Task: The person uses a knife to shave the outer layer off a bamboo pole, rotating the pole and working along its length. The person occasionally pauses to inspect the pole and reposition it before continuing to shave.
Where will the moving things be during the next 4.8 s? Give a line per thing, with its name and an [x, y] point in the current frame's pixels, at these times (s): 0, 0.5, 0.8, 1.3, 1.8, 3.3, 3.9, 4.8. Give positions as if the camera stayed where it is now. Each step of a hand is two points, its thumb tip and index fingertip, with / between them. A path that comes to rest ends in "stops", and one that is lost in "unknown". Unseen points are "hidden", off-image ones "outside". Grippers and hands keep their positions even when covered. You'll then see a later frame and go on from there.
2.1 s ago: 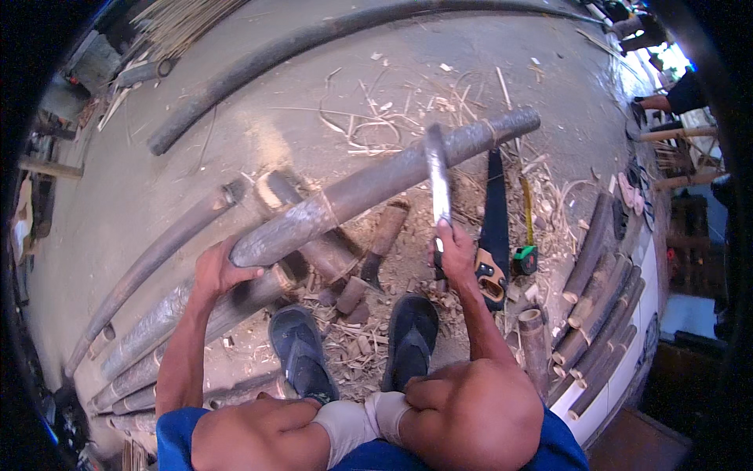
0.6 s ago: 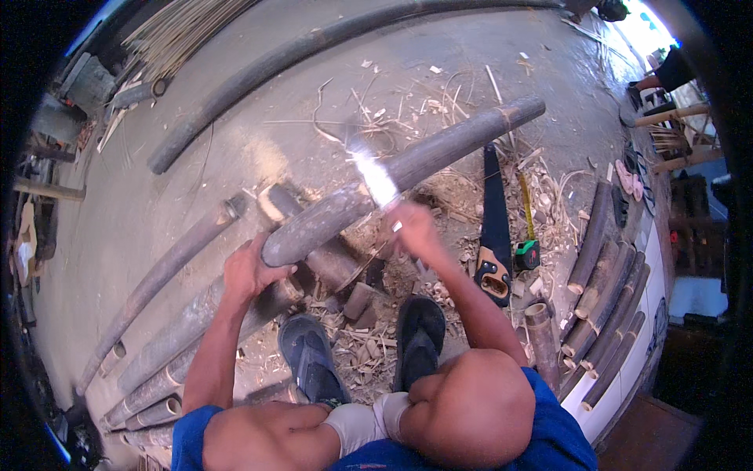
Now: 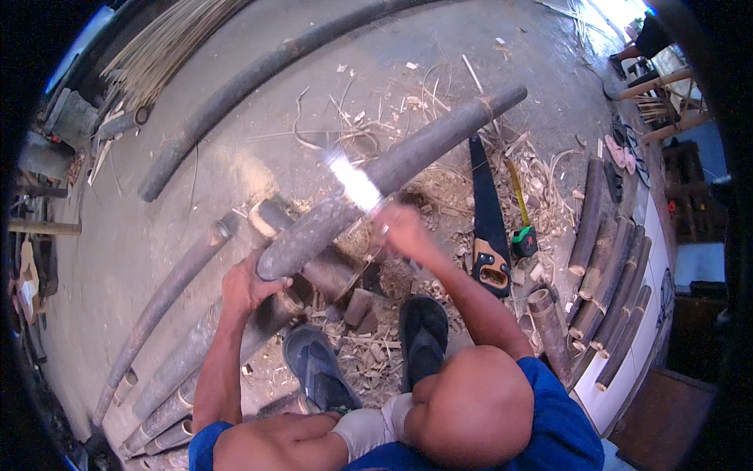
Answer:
long steel knife: [365, 194] [348, 210] [376, 191] [383, 181] [375, 181] [343, 208] [338, 220] [381, 186]
right hand: [380, 213]/[381, 227] [371, 220]/[375, 232] [377, 213]/[377, 228] [391, 193]/[390, 213] [379, 207]/[381, 224] [370, 217]/[378, 233] [368, 226]/[382, 238] [383, 209]/[387, 227]

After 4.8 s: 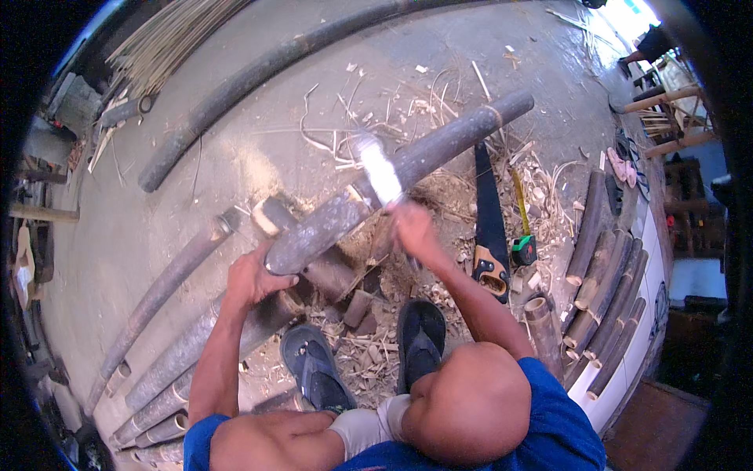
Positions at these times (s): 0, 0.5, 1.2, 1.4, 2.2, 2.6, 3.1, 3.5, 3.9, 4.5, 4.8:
long steel knife: [386, 188] [335, 221] [360, 204] [364, 195] [370, 193] [359, 201] [395, 189] [366, 199] [374, 199] [381, 188] [330, 231]
right hand: [387, 211]/[389, 230] [371, 228]/[381, 240] [377, 222]/[384, 239] [384, 212]/[389, 233] [388, 207]/[393, 228] [376, 225]/[383, 239] [391, 206]/[393, 229] [390, 208]/[396, 229] [392, 212]/[392, 232] [395, 206]/[400, 228] [368, 236]/[378, 247]

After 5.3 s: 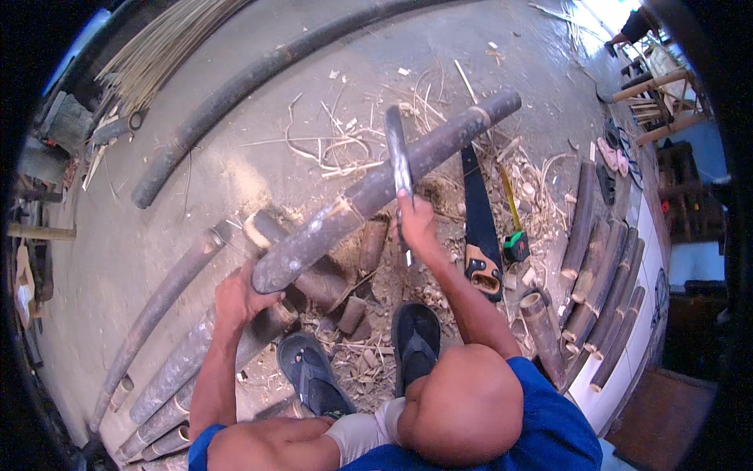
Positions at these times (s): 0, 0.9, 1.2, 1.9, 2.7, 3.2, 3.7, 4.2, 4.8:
long steel knife: [402, 177] [368, 197] [333, 215] [354, 206] [405, 177] [337, 222] [403, 178] [329, 232] [379, 191]
right hand: [392, 203]/[389, 226] [380, 218]/[381, 234] [365, 231]/[373, 244] [377, 220]/[383, 236] [393, 207]/[390, 229] [367, 232]/[378, 246] [385, 217]/[385, 234] [364, 241]/[375, 253] [380, 219]/[381, 236]

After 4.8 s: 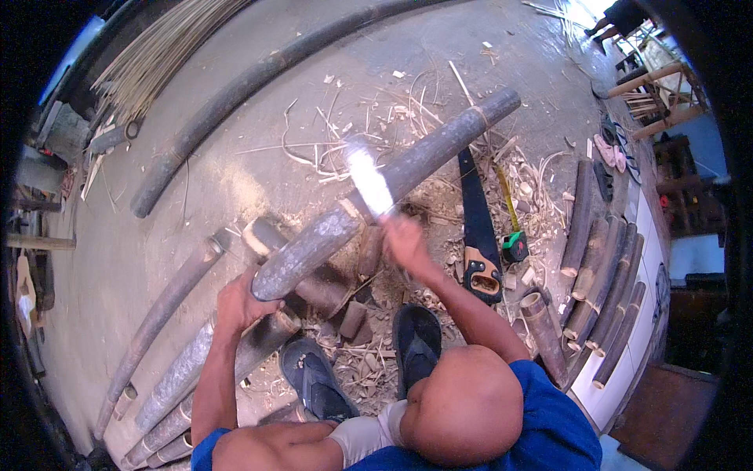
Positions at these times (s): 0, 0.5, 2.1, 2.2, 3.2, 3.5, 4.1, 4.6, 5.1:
shorter dark bamboo pole: [382, 188] [382, 190] [397, 185] [397, 185] [195, 364] stops
longer mottled bamboo pole: [175, 376] [175, 376] [175, 376] [175, 376] [366, 202] [396, 180] [402, 177] [395, 176] [393, 173]
long steel knife: [376, 195] [352, 213] [324, 257] [336, 251] [407, 218] [409, 187] [345, 219] [398, 185] [360, 204]
left hand: [280, 308]/[260, 266] [280, 308]/[260, 269] [273, 314]/[258, 277] [271, 316]/[256, 278] [249, 332]/[222, 304] [288, 299]/[259, 262] [287, 299]/[261, 263] [287, 301]/[261, 265] [287, 300]/[262, 271]
right hand: [378, 223]/[380, 240] [376, 226]/[381, 243] [356, 271]/[369, 276] [364, 268]/[374, 276] [412, 240]/[411, 260] [413, 199]/[407, 218] [367, 229]/[377, 239] [383, 215]/[384, 237] [380, 217]/[385, 234]

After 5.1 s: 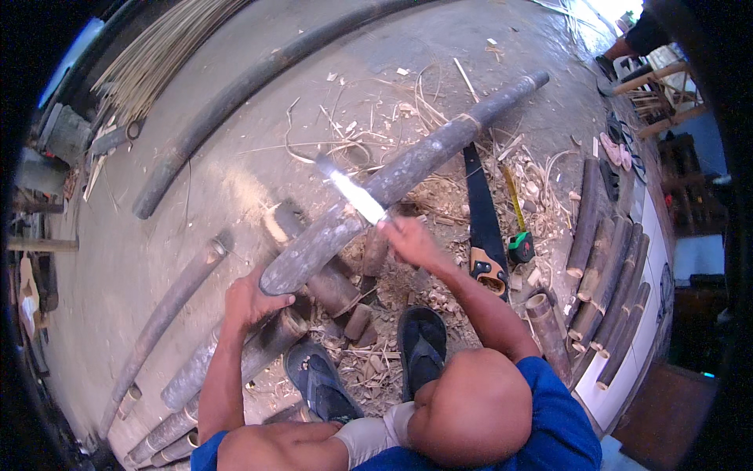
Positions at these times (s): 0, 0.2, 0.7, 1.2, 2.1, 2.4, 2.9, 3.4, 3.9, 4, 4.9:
long steel knife: [365, 204] [353, 216] [338, 228] [370, 205] [394, 182] [373, 201] [362, 210] [367, 199] [400, 191] [332, 243] [373, 205]
right hand: [385, 218]/[390, 234] [372, 230]/[377, 241] [372, 236]/[380, 250] [383, 224]/[383, 243] [391, 206]/[388, 225] [381, 228]/[384, 242] [375, 230]/[384, 243] [372, 228]/[378, 244] [389, 217]/[389, 231] [369, 246]/[376, 251] [391, 219]/[393, 240]

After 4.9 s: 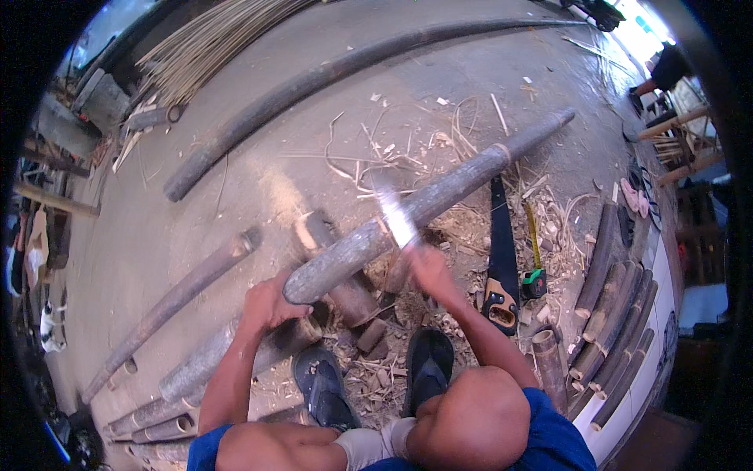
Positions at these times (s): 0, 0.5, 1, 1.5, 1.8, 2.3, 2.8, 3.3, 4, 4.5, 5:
long steel knife: [401, 226] [395, 224] [390, 224] [418, 223] [367, 248] [389, 232] [416, 220] [388, 227] [390, 228] [417, 219] [358, 254]
right hand: [417, 241]/[416, 262] [398, 252]/[400, 268] [400, 248]/[406, 263] [430, 247]/[428, 253] [398, 255]/[402, 265] [408, 245]/[411, 259] [418, 242]/[419, 256] [414, 241]/[416, 254] [414, 247]/[419, 258] [413, 244]/[413, 260] [398, 259]/[408, 268]

